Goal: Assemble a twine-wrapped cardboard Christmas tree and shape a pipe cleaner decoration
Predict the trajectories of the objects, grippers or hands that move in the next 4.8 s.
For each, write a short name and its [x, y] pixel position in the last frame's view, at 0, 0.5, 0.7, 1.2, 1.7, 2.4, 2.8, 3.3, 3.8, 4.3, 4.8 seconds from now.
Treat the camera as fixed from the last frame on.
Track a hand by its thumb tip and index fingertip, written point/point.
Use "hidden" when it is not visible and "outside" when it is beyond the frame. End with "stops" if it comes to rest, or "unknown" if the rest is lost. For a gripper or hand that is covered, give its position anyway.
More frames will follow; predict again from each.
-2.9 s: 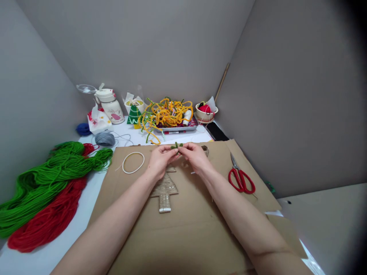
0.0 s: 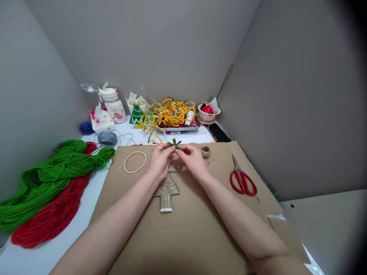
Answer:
left hand: [176, 147]/[172, 146] [176, 148]/[171, 149] [174, 149]/[168, 148] [173, 146]/[163, 144] [175, 147]/[164, 145] [173, 146]/[163, 145] [172, 146]/[164, 144] [175, 147]/[166, 143] [178, 149]/[169, 144] [178, 151]/[170, 146] [176, 153]/[170, 149]
right hand: [177, 150]/[177, 152] [179, 151]/[178, 154] [178, 152]/[177, 154] [182, 148]/[179, 144] [179, 152]/[176, 153] [177, 153]/[174, 154] [177, 153]/[175, 155] [179, 150]/[179, 153] [180, 150]/[180, 152] [179, 152]/[179, 154] [178, 154]/[177, 155]

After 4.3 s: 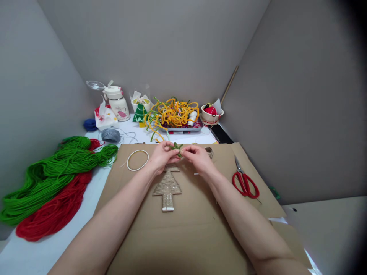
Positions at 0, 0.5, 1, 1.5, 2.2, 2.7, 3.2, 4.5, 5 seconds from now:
green pipe cleaner decoration: [178, 149] [178, 150] [178, 155] [180, 147] [184, 151] [185, 153] [186, 159] [180, 148] [180, 149]
left hand: [181, 151]/[174, 146] [180, 153]/[174, 148] [179, 159]/[178, 154] [183, 151]/[177, 146] [186, 154]/[181, 149] [188, 156]/[182, 151] [188, 163]/[185, 158] [181, 148]/[179, 152] [181, 150]/[180, 152]
right hand: [183, 152]/[183, 154] [181, 154]/[180, 155] [184, 162]/[181, 163] [190, 155]/[189, 155] [189, 156]/[188, 158] [189, 156]/[189, 160] [193, 167]/[190, 168] [185, 153]/[184, 152] [184, 156]/[182, 151]

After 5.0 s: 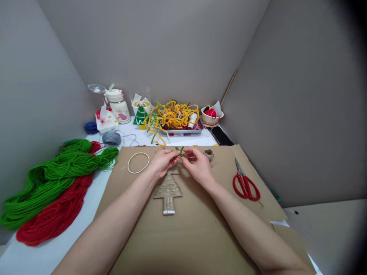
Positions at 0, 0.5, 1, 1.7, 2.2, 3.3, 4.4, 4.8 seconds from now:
green pipe cleaner decoration: [181, 151] [181, 153] [180, 146] [183, 149] [184, 149] [183, 149] [184, 161] [186, 159]
left hand: [182, 152]/[180, 155] [183, 154]/[181, 158] [181, 149]/[180, 152] [183, 151]/[183, 156] [184, 151]/[183, 156] [184, 151]/[182, 157] [188, 157]/[185, 159] [188, 154]/[185, 155]
right hand: [185, 158]/[183, 153] [184, 160]/[179, 157] [187, 155]/[186, 150] [186, 155]/[186, 158] [186, 155]/[185, 158] [186, 156]/[185, 159] [189, 159]/[187, 161] [189, 157]/[188, 158]

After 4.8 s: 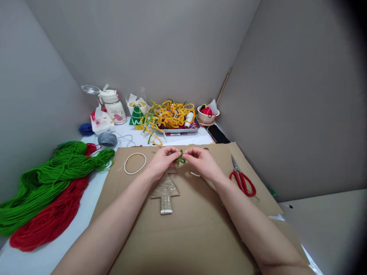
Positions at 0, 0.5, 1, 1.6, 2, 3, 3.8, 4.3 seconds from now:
green pipe cleaner decoration: [181, 158] [181, 159] [181, 161] [177, 163] [176, 169] [179, 160] [178, 160] [179, 165]
left hand: [184, 153]/[180, 154] [184, 155]/[182, 155] [185, 154]/[182, 155] [183, 157]/[180, 158] [184, 163]/[182, 164] [181, 152]/[179, 153] [183, 153]/[181, 155] [184, 157]/[181, 158]
right hand: [185, 156]/[184, 157] [186, 156]/[185, 157] [185, 157]/[184, 158] [185, 159]/[183, 162] [186, 171]/[187, 175] [182, 156]/[183, 158] [185, 155]/[184, 155] [183, 158]/[185, 158]

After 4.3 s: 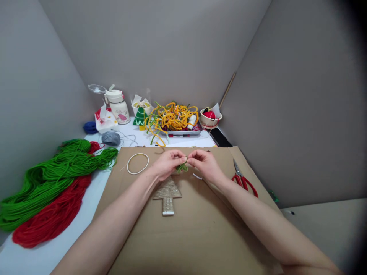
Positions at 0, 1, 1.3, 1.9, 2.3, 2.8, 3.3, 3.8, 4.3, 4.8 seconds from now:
green pipe cleaner decoration: [182, 167] [182, 150] [183, 152] [187, 158] [188, 158] [184, 154] [182, 152] [183, 153] [188, 155] [186, 158]
right hand: [186, 160]/[188, 160] [189, 155]/[187, 153] [188, 157]/[186, 156] [190, 154]/[188, 156] [191, 155]/[187, 154] [187, 160]/[187, 162] [188, 157]/[186, 157] [188, 160]/[186, 159] [189, 156]/[188, 156] [188, 159]/[188, 161]

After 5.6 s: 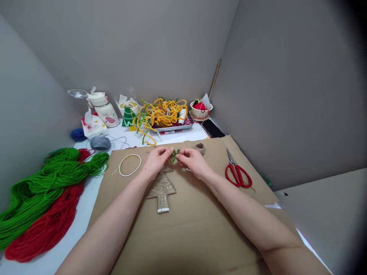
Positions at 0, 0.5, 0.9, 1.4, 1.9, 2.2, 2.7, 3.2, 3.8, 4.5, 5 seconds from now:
green pipe cleaner decoration: [174, 156] [177, 151] [176, 152] [171, 149] [172, 149] [172, 148] [163, 147] [161, 156] [163, 157] [162, 158] [160, 151]
left hand: [175, 150]/[175, 154] [178, 152]/[176, 155] [177, 153]/[175, 156] [173, 151]/[171, 153] [175, 151]/[171, 154] [174, 150]/[172, 152] [163, 147]/[159, 152] [160, 154]/[158, 159] [159, 155]/[158, 161] [159, 156]/[156, 162] [158, 150]/[156, 156]
right hand: [177, 155]/[180, 160] [179, 153]/[181, 157] [180, 150]/[178, 153] [178, 150]/[177, 153] [176, 156]/[175, 155] [176, 154]/[174, 155] [169, 145]/[170, 143] [164, 156]/[166, 158] [164, 153]/[167, 160] [163, 153]/[167, 159] [163, 152]/[165, 148]

